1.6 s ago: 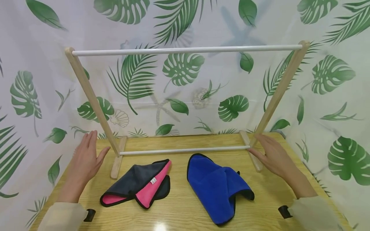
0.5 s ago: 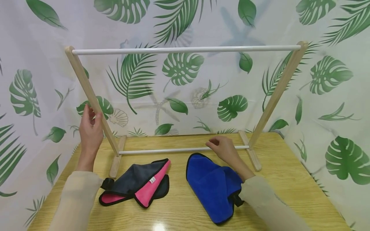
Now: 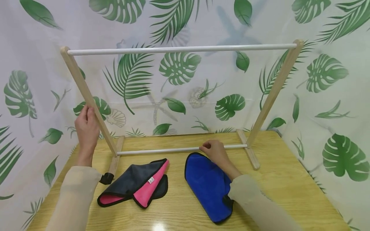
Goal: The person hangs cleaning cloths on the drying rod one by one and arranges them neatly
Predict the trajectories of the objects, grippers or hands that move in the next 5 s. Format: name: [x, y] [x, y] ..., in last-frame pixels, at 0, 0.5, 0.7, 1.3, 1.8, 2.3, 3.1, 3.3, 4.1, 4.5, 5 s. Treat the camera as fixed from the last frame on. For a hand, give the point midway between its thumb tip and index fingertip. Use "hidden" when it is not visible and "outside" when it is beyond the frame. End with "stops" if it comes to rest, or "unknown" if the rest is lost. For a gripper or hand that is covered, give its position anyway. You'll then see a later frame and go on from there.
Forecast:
blue cleaning cloth: [210, 187] [210, 187] [210, 187] [209, 187] [212, 181] [218, 174] [225, 145] [229, 135] [236, 96] [227, 85] [218, 77]
right hand: [206, 145] [204, 150] [204, 151] [206, 156] [208, 148] [216, 137] [228, 111] [234, 99] [249, 50] [237, 39] [233, 35]

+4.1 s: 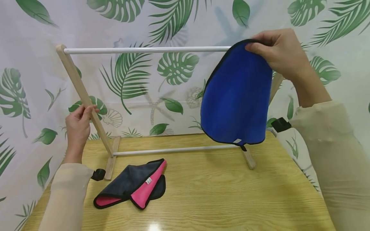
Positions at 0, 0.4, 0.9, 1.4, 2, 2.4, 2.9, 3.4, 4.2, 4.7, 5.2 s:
blue cleaning cloth: [237, 96] [228, 86] [219, 78] [223, 84] [222, 83] [222, 84] [221, 82] [221, 83] [222, 82] [216, 87] [201, 86]
left hand: [108, 105] [107, 105] [107, 105] [107, 105] [97, 106] [134, 108] [170, 112] [185, 112] [193, 110] [187, 113] [165, 97]
right hand: [247, 52] [236, 41] [232, 37] [237, 46] stops

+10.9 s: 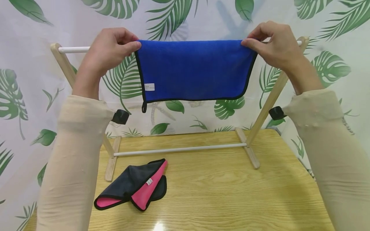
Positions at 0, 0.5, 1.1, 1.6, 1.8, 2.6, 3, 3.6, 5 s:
blue cleaning cloth: [195, 69] [194, 68] [194, 67] [195, 68] [195, 67] [195, 66] [195, 66] [192, 67] [186, 68]
left hand: [149, 50] [148, 48] [149, 50] [148, 52] [148, 52] [149, 53] [148, 53] [147, 52] [137, 63]

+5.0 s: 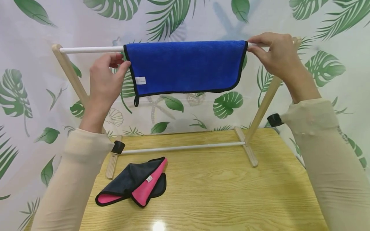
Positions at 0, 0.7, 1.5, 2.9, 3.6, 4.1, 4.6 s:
blue cleaning cloth: [184, 68] [185, 69] [165, 70] [130, 72] stops
left hand: [137, 63] [143, 61] [122, 62] [87, 64] [76, 66] [87, 68] [88, 66]

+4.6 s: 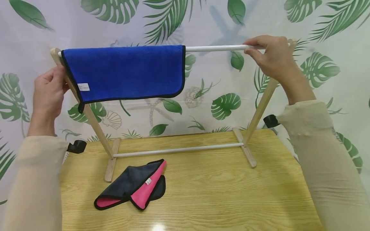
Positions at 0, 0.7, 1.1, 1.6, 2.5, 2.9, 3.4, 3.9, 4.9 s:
right hand: [246, 54] [253, 48] [240, 72] [213, 109] [181, 150] [175, 158] [170, 158] [167, 162] [171, 157]

